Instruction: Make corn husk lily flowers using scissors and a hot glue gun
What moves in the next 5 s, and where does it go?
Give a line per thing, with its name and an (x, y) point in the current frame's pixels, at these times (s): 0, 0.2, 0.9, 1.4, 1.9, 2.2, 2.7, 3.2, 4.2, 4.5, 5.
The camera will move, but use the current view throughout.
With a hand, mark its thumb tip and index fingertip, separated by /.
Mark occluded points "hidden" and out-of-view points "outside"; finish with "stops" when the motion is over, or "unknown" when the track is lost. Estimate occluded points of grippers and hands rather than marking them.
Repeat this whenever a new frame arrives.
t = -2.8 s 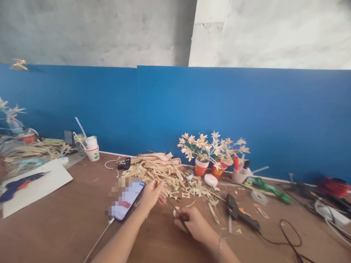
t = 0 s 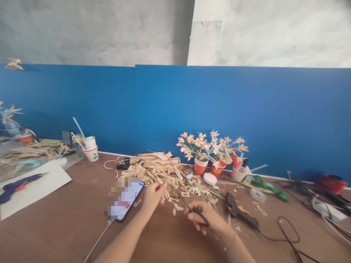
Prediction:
black-handled scissors: (191, 210) (187, 215) (187, 217) (188, 217) (187, 217) (187, 216) (194, 205) (192, 204) hidden hidden hidden
corn husk piece: (165, 191) (167, 194) (167, 195) (167, 195) (167, 195) (167, 196) (150, 179) hidden hidden hidden hidden
small corn husk petal: hidden hidden hidden hidden hidden hidden (168, 215) (167, 215) (177, 207) stops
left hand: (166, 184)/(162, 195) (168, 185)/(164, 196) (168, 187)/(163, 198) (169, 188)/(165, 198) (169, 188)/(165, 197) (170, 188)/(165, 197) (153, 179)/(150, 187) (167, 211)/(167, 208) (175, 205)/(178, 206) (174, 204)/(175, 210) (175, 203)/(175, 208)
right hand: (187, 216)/(185, 216) (182, 223)/(182, 222) (182, 225)/(183, 224) (182, 223)/(182, 224) (183, 224)/(184, 226) (183, 223)/(184, 225) (191, 206)/(192, 203) (189, 210)/(190, 202) (181, 206)/(180, 210) (181, 207)/(178, 206) (185, 206)/(182, 208)

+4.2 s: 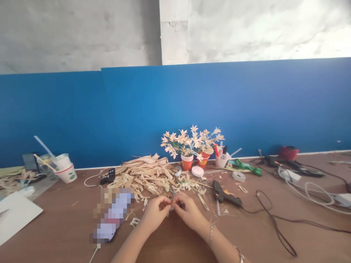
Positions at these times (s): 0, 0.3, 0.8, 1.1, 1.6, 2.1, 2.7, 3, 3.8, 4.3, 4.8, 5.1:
small corn husk petal: (171, 207) (170, 206) (171, 206) (170, 200) (169, 205) (171, 201) (167, 199) (170, 199) (170, 210) stops
left hand: (169, 206)/(171, 206) (168, 205)/(170, 211) (168, 203)/(169, 209) (167, 200)/(168, 205) (164, 202)/(165, 206) (168, 202)/(170, 208) (163, 199)/(165, 203) (165, 201)/(170, 202) (154, 204)/(154, 203) (149, 197)/(151, 200) (164, 205)/(168, 206) (159, 202)/(164, 202)
right hand: (174, 205)/(174, 209) (174, 206)/(172, 205) (178, 204)/(176, 206) (177, 200)/(173, 196) (179, 202)/(177, 205) (176, 203)/(174, 206) (183, 196)/(180, 198) (176, 203)/(173, 203) (182, 199)/(177, 200) (183, 200)/(178, 202) stops

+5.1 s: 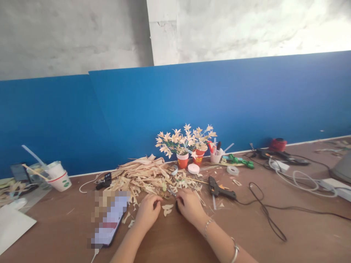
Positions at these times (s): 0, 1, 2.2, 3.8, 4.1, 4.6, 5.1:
thin corn husk strip: hidden hidden hidden (153, 184) (152, 190) (154, 190) (155, 194)
left hand: (157, 202)/(163, 202) (162, 208)/(166, 206) (162, 203)/(164, 207) (152, 187)/(154, 193) (150, 188)/(150, 194) (150, 189)/(151, 190) (151, 189)/(149, 189)
right hand: (181, 199)/(177, 200) (180, 199)/(178, 202) (180, 197)/(178, 200) (157, 188)/(154, 189) (160, 192)/(157, 192) (161, 197)/(154, 185) (159, 197)/(157, 203)

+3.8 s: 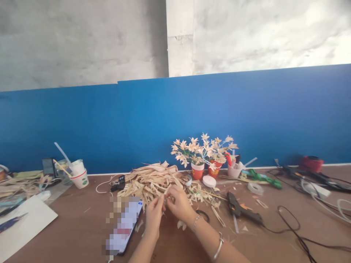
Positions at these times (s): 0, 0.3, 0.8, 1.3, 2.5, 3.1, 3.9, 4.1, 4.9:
thin corn husk strip: (166, 193) (165, 199) (166, 200) (168, 204) (181, 210) (179, 208) (176, 207) (177, 209) (179, 206)
left hand: (165, 195)/(166, 202) (163, 196)/(162, 202) (163, 197)/(163, 199) (163, 198)/(162, 198) (181, 211)/(183, 208) (180, 209)/(180, 213) (176, 211)/(176, 215) (177, 211)/(176, 216) (176, 210)/(177, 209)
right hand: (169, 198)/(167, 198) (173, 203)/(169, 202) (174, 208)/(167, 194) (172, 208)/(170, 214) (182, 212)/(184, 216) (179, 208)/(182, 212) (179, 210)/(177, 209) (182, 211)/(177, 213) (181, 208)/(183, 213)

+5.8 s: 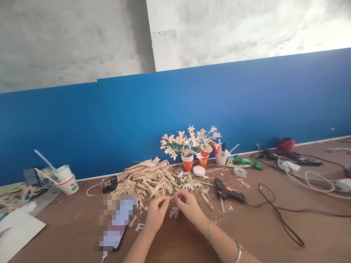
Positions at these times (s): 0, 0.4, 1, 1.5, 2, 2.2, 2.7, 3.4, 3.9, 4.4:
left hand: (169, 198)/(173, 200) (168, 198)/(171, 202) (170, 199)/(172, 204) (166, 198)/(169, 198) (168, 204)/(172, 192) (168, 202)/(172, 193) (169, 201)/(172, 198) (169, 201)/(172, 202) stops
right hand: (176, 199)/(176, 200) (175, 197)/(171, 194) (175, 201)/(171, 203) (177, 200)/(172, 200) (177, 201)/(171, 196) (178, 200)/(171, 196) (179, 196)/(175, 196) (181, 193)/(177, 193) stops

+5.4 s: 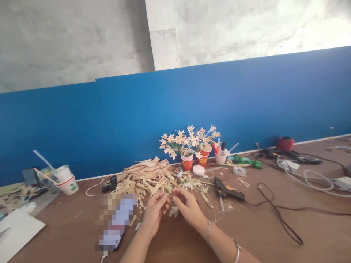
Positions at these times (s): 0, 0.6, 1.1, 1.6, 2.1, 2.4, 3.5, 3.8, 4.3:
left hand: (168, 195)/(169, 197) (173, 200)/(174, 198) (174, 199)/(173, 203) (176, 200)/(174, 205) stops
right hand: (175, 198)/(171, 194) (173, 197)/(174, 203) (175, 193)/(172, 194) (173, 194)/(177, 201) (173, 197)/(175, 201) (174, 195)/(179, 200) (173, 196)/(174, 197) (173, 196)/(175, 201) (176, 192)/(180, 198)

